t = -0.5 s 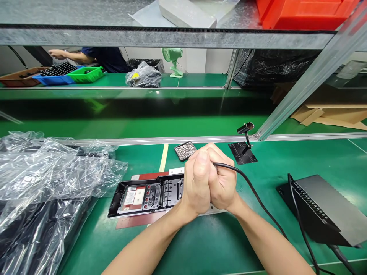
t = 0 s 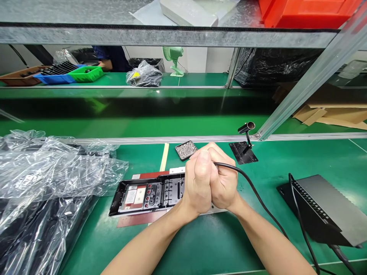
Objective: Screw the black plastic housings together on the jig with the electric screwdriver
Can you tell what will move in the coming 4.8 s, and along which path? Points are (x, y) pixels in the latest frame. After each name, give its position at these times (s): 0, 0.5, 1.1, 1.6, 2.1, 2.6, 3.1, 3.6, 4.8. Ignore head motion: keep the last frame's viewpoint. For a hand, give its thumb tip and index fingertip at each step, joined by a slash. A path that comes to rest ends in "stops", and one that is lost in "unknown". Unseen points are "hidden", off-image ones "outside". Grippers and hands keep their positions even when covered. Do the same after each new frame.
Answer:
yellow-handled corded electric screwdriver: (210, 170) (210, 170) (211, 169) (210, 170) (210, 170) (210, 169) (211, 169) (202, 180) (202, 183)
left hand: (209, 152)/(209, 173) (207, 151)/(211, 174) (208, 152)/(221, 174) (208, 152)/(218, 176) (209, 152)/(210, 174) (208, 152)/(219, 177) (206, 155)/(215, 178) (171, 179)/(171, 184) (169, 184)/(166, 191)
right hand: (203, 160)/(199, 170) (202, 161)/(197, 170) (203, 161)/(198, 171) (201, 163)/(197, 170) (201, 164)/(197, 170) (202, 164)/(194, 169) (205, 161)/(192, 166) (208, 160)/(207, 178) (217, 167)/(201, 182)

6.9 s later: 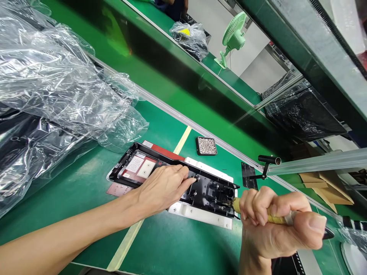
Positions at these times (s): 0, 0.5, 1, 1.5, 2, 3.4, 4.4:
yellow-handled corded electric screwdriver: (275, 218) (276, 218) (276, 218) (277, 218) (277, 219) (278, 217) (305, 219)
right hand: (312, 213)/(279, 218) (317, 215)/(278, 219) (316, 214)/(279, 221) (310, 212)/(280, 221) (311, 212)/(280, 220) (316, 208)/(280, 217) (346, 211)/(315, 221)

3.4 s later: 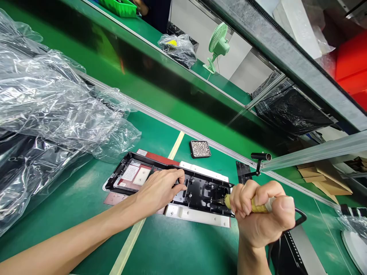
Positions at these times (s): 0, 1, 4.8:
yellow-handled corded electric screwdriver: (257, 206) (279, 205) (268, 185)
right hand: (285, 195)/(260, 207) (309, 194)/(287, 206) (281, 165)/(258, 185)

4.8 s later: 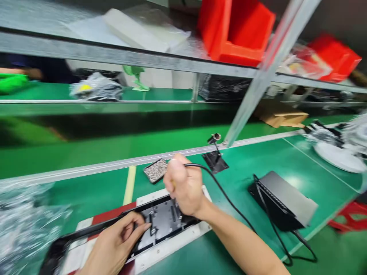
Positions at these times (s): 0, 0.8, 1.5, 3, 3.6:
right hand: (170, 160)/(172, 187) (169, 158)/(170, 179) (167, 157)/(170, 179) (162, 161)/(171, 192) (161, 162)/(168, 190)

